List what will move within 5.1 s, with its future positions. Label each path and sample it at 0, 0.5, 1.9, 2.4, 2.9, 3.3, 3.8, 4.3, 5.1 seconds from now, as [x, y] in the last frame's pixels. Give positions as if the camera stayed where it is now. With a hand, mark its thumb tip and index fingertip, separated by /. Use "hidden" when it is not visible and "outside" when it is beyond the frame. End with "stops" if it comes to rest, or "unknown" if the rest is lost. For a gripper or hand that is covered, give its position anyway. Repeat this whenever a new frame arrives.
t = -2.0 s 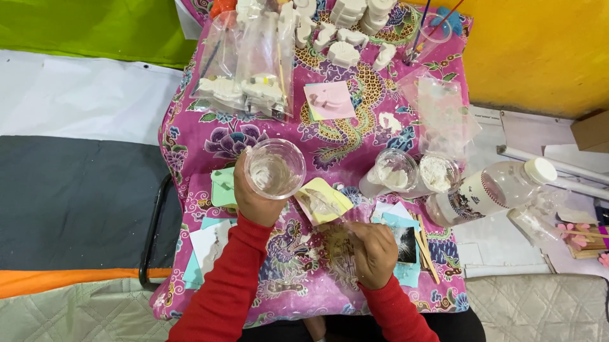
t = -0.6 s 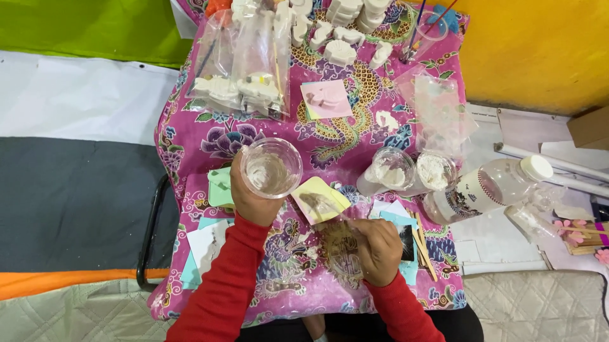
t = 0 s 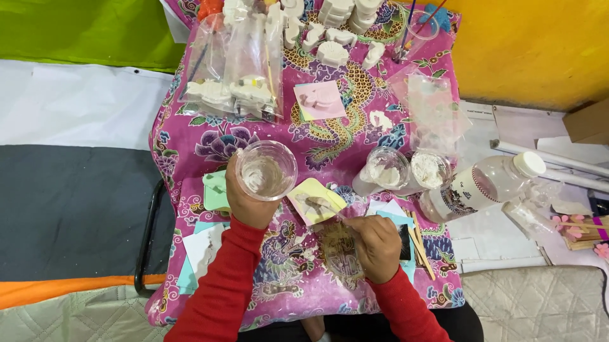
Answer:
plastic spoon: [333, 214] [336, 215] [344, 210] [344, 212] [344, 211] [346, 209] [346, 211] [347, 212] [333, 211]
right hand: [352, 227]/[346, 220] [349, 227]/[346, 224] [367, 218]/[362, 220] [365, 216]/[362, 222] [364, 215]/[361, 221] [368, 214]/[364, 222] [367, 218]/[363, 222] [369, 218]/[365, 222] [348, 213]/[344, 217]

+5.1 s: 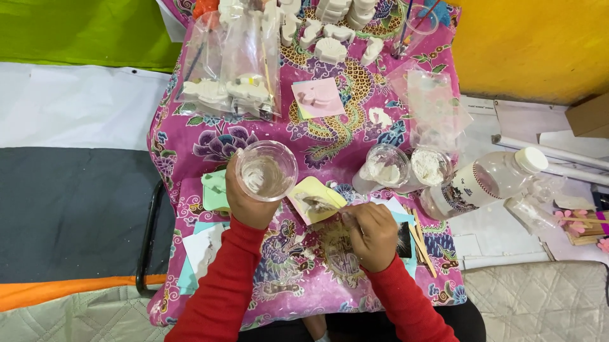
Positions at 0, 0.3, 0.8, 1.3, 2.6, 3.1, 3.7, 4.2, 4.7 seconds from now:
clear plastic cup with plaster residue: [266, 171] [266, 171] [273, 179] [280, 178] [329, 166] [322, 176] [335, 171] stops
plastic spoon: [332, 209] [323, 207] [366, 197] [290, 179] [341, 173] [338, 175] [348, 171] stops
yellow square mold: [316, 200] [316, 200] [316, 200] [316, 200] [325, 232] [325, 233] [325, 233] [321, 223] [316, 213]
wooden craft stick: hidden hidden hidden hidden hidden hidden [417, 226] [442, 245] [348, 232]
left hand: [290, 175]/[241, 156] [290, 176]/[240, 155] [295, 184]/[249, 158] [307, 183]/[261, 154] [348, 191]/[316, 146] [330, 208]/[293, 155] [298, 218]/[300, 211] [297, 215]/[300, 200] [292, 210]/[293, 196]
right hand: [347, 211]/[343, 215] [338, 208]/[336, 214] [408, 231]/[405, 224] [375, 194]/[371, 192] [336, 247]/[346, 230] [425, 269]/[424, 260] [431, 255]/[432, 252] [446, 255]/[451, 255] [370, 248]/[361, 235]

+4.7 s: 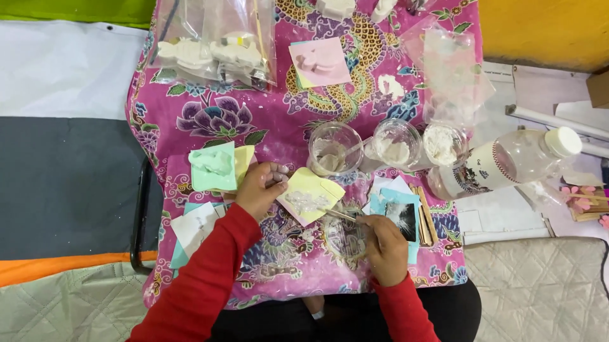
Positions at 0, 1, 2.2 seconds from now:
yellow square mold: [309, 196] [309, 199] [305, 210]
left hand: [284, 189]/[286, 173] [285, 188]/[285, 174] [277, 207]/[280, 187]
right hand: [366, 233]/[358, 220] [363, 213]/[354, 211] [321, 230]/[335, 201]

